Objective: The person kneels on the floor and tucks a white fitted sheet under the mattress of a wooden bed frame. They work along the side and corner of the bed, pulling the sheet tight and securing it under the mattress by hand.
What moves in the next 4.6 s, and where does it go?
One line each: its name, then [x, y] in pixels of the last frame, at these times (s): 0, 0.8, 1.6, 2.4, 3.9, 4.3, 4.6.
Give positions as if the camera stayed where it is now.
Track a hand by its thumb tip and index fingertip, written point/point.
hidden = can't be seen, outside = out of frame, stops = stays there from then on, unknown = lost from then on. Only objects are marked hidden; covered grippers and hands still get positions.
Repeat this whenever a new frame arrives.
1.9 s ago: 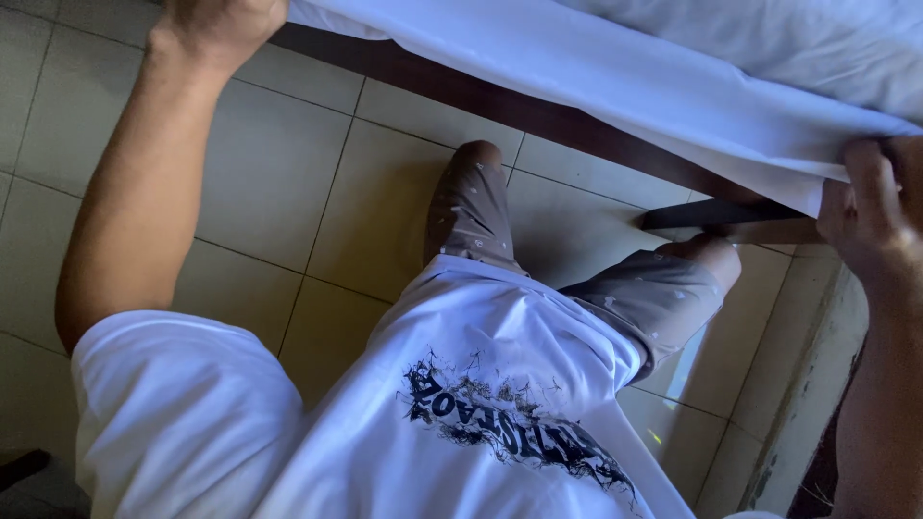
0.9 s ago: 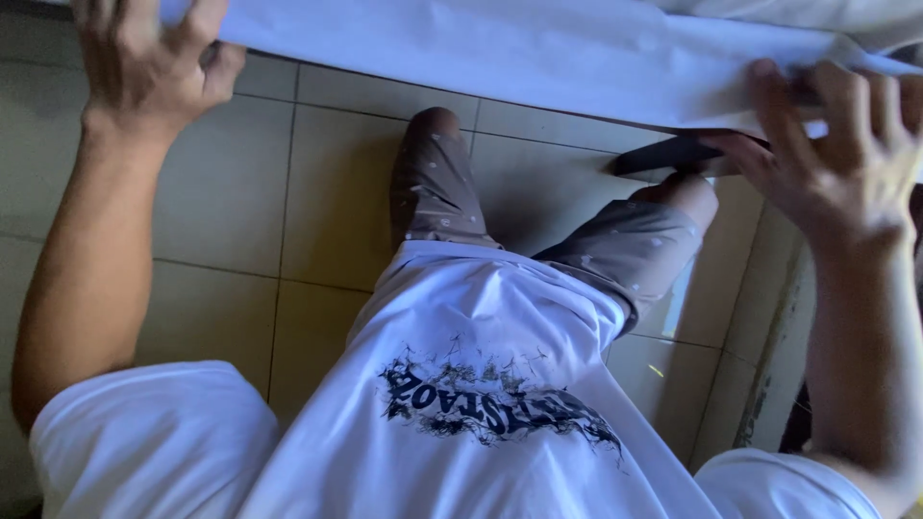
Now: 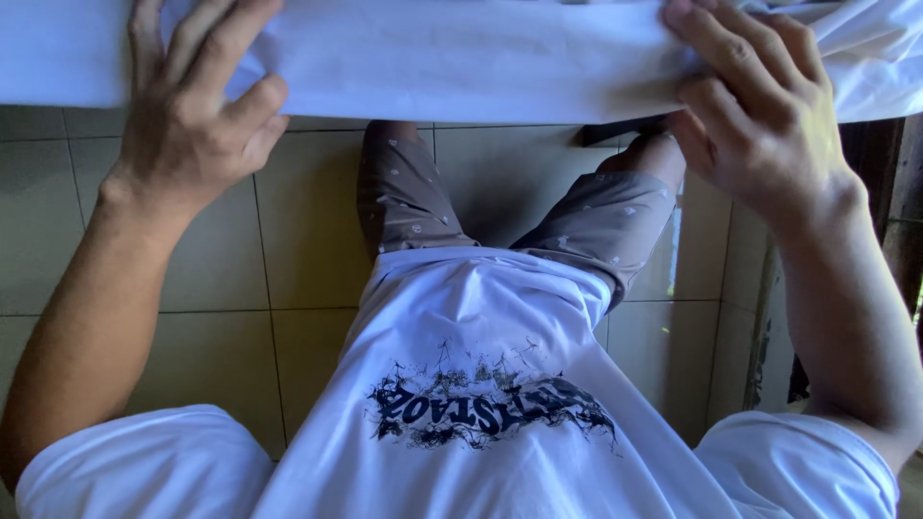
white bed sheet: [461, 58] [463, 72] [515, 18] [508, 20] outside outside outside
left hand: [266, 80]/[262, 89] [278, 100]/[258, 112] [271, 41]/[259, 28] [362, 56]/outside [603, 128]/[600, 8] [618, 104]/[606, 12] [630, 102]/outside
right hand: [683, 85]/[702, 98] [663, 101]/[683, 113] [693, 61]/outside [701, 68]/[685, 8] [732, 62]/[718, 24] [732, 52]/[717, 26] [772, 55]/[785, 11]

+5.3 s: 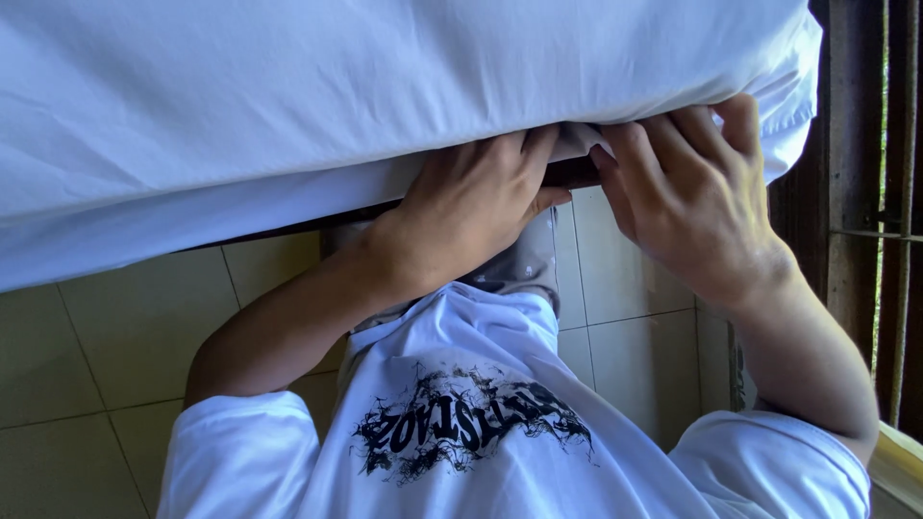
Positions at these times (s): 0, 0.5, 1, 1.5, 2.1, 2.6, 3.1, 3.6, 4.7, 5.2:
white bed sheet: [404, 79] [412, 81] [414, 93] [402, 100] [416, 99] [430, 104] [434, 99] [436, 105] [431, 95] [415, 85]
left hand: [572, 198]/[553, 115] [530, 182]/[509, 113] [467, 219]/[453, 161] [483, 233]/[465, 152] [471, 223]/[461, 157] [487, 228]/[457, 161] [559, 233]/[535, 139] [529, 229]/[523, 144] [587, 224]/[591, 158] [599, 316]/[541, 219]
right hand: [598, 141]/[618, 137] [638, 123]/[630, 142] [537, 226]/[539, 188] [481, 243]/[499, 163] [471, 225]/[502, 147] [530, 203]/[541, 178] [560, 186]/[543, 152] [561, 176]/[553, 157] [691, 229]/[706, 231] [581, 238]/[590, 263]

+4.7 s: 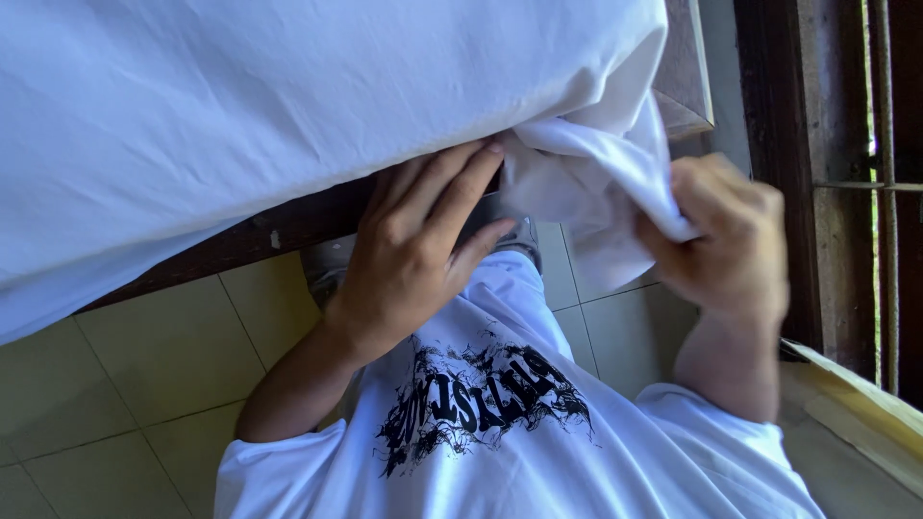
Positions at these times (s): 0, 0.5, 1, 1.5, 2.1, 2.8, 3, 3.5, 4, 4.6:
white bed sheet: [332, 101] [306, 95] [297, 98] [320, 98] [322, 90] [314, 89] [308, 89] [302, 106] [290, 101] [277, 91]
left hand: [515, 215]/[499, 149] [526, 314]/[465, 216] [407, 245]/[414, 226] [468, 346]/[395, 224] [419, 281]/[415, 254] [348, 267]/[365, 236] [335, 260]/[354, 240] [313, 215]/[293, 216] [326, 227]/[293, 187] [347, 249]/[305, 222]
right hand: [641, 202]/[656, 203] [524, 225]/[538, 250] [468, 224]/[496, 264] [479, 324]/[448, 297] [588, 122]/[607, 116] [540, 189]/[578, 108] [540, 189]/[581, 105] [537, 173]/[558, 115] [549, 181]/[541, 142] [531, 151]/[536, 122]

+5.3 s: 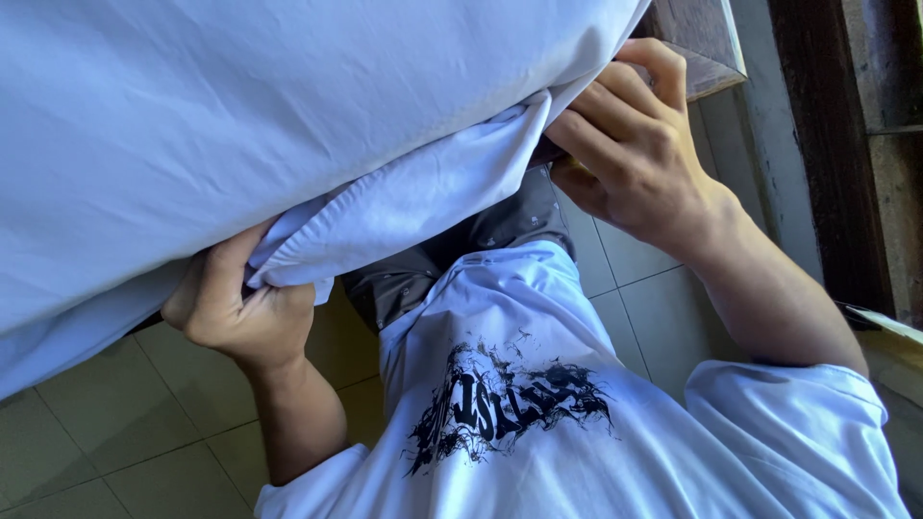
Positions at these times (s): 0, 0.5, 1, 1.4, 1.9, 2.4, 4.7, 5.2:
white bed sheet: [288, 118] [284, 114] [277, 127] [256, 144] [253, 152] [249, 157] [253, 171] [238, 180]
left hand: [254, 235]/[264, 213] [217, 233]/[230, 211] [157, 304]/[151, 332] [300, 329]/[301, 335] [352, 182]/[363, 158] [334, 206]/[335, 183] [187, 376]/[185, 306] [205, 365]/[156, 378]
right hand: [539, 131]/[541, 120] [565, 119]/[548, 114] [584, 121]/[587, 117] [476, 119]/[494, 139] [465, 139]/[467, 133] [428, 154]/[425, 142] [339, 209]/[328, 189] [342, 184]/[335, 172]

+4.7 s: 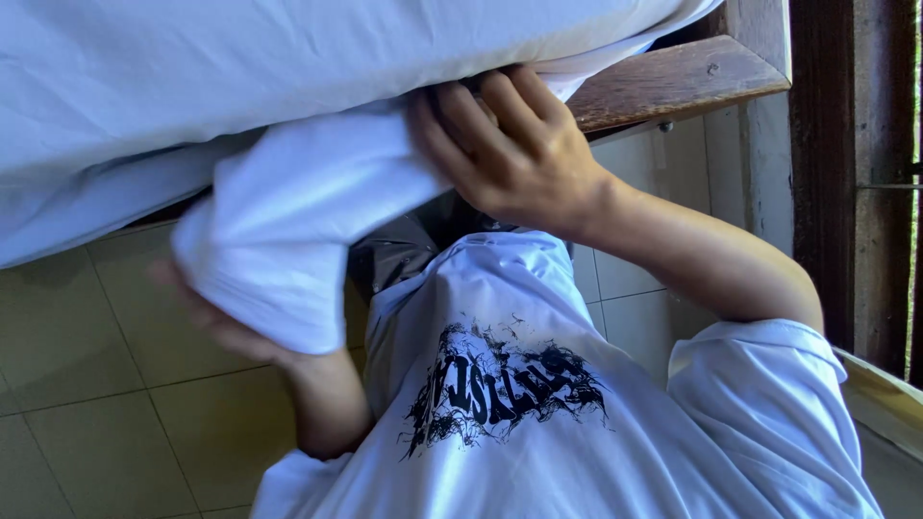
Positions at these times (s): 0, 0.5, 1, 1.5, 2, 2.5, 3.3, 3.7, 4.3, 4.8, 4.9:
white bed sheet: [325, 79] [317, 80] [324, 82] [330, 82] [331, 71] [346, 69] [359, 75] [364, 65] [371, 52] [352, 59] [348, 59]
left hand: [189, 296]/[197, 223] [254, 265]/[197, 269] [387, 178]/[346, 149] [325, 128]/[320, 156] [316, 126]/[327, 145] [432, 184]/[367, 127] [489, 153]/[502, 98] [483, 122]/[492, 101] [483, 171]/[490, 82] [455, 198]/[423, 115] [450, 191]/[417, 107]
right hand: [432, 124]/[421, 103] [424, 107]/[415, 96] [452, 156]/[401, 109] [499, 136]/[491, 127] [495, 176]/[506, 111] [490, 162]/[513, 109] [535, 129]/[533, 94] [557, 140]/[524, 102] [520, 139]/[516, 122] [458, 134]/[440, 106] [459, 129]/[438, 104]

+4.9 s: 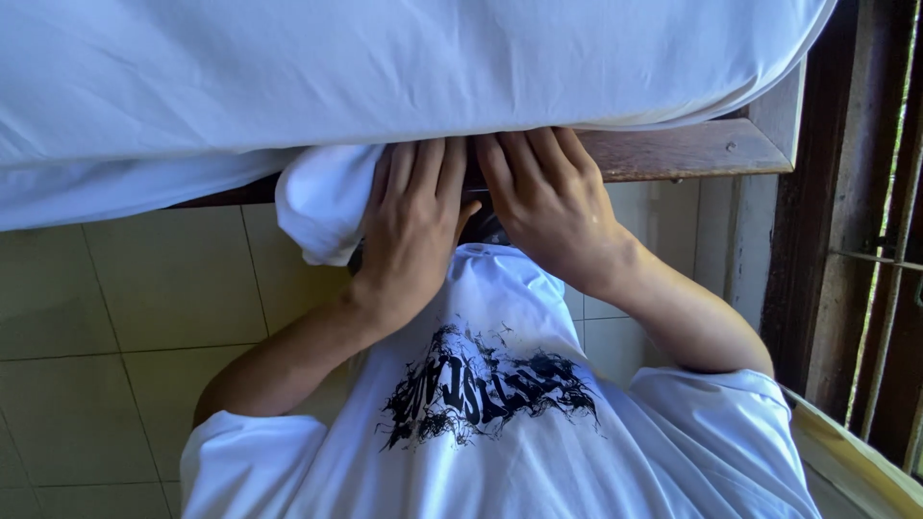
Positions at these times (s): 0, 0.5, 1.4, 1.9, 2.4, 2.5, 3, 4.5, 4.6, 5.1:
white bed sheet: [404, 75] [397, 78] [371, 82] [354, 86] [346, 92] [351, 95] [346, 103] [366, 100] [373, 99] [359, 96]
left hand: [474, 207]/[460, 127] [461, 193]/[447, 109] [260, 134]/[273, 133] [346, 234]/[339, 218] [319, 182]/[334, 145] [336, 162]/[347, 126] [339, 141]/[335, 124] [362, 143]/[371, 151] [370, 146]/[375, 148] [407, 242]/[374, 200]
right hand: [501, 158]/[484, 131] [490, 179]/[486, 138] [456, 152]/[425, 109] [415, 200]/[415, 117] [438, 176]/[431, 168] [435, 179]/[434, 181] [445, 197]/[450, 197] [395, 167]/[409, 165] [422, 151]/[424, 171] [394, 142]/[414, 162]

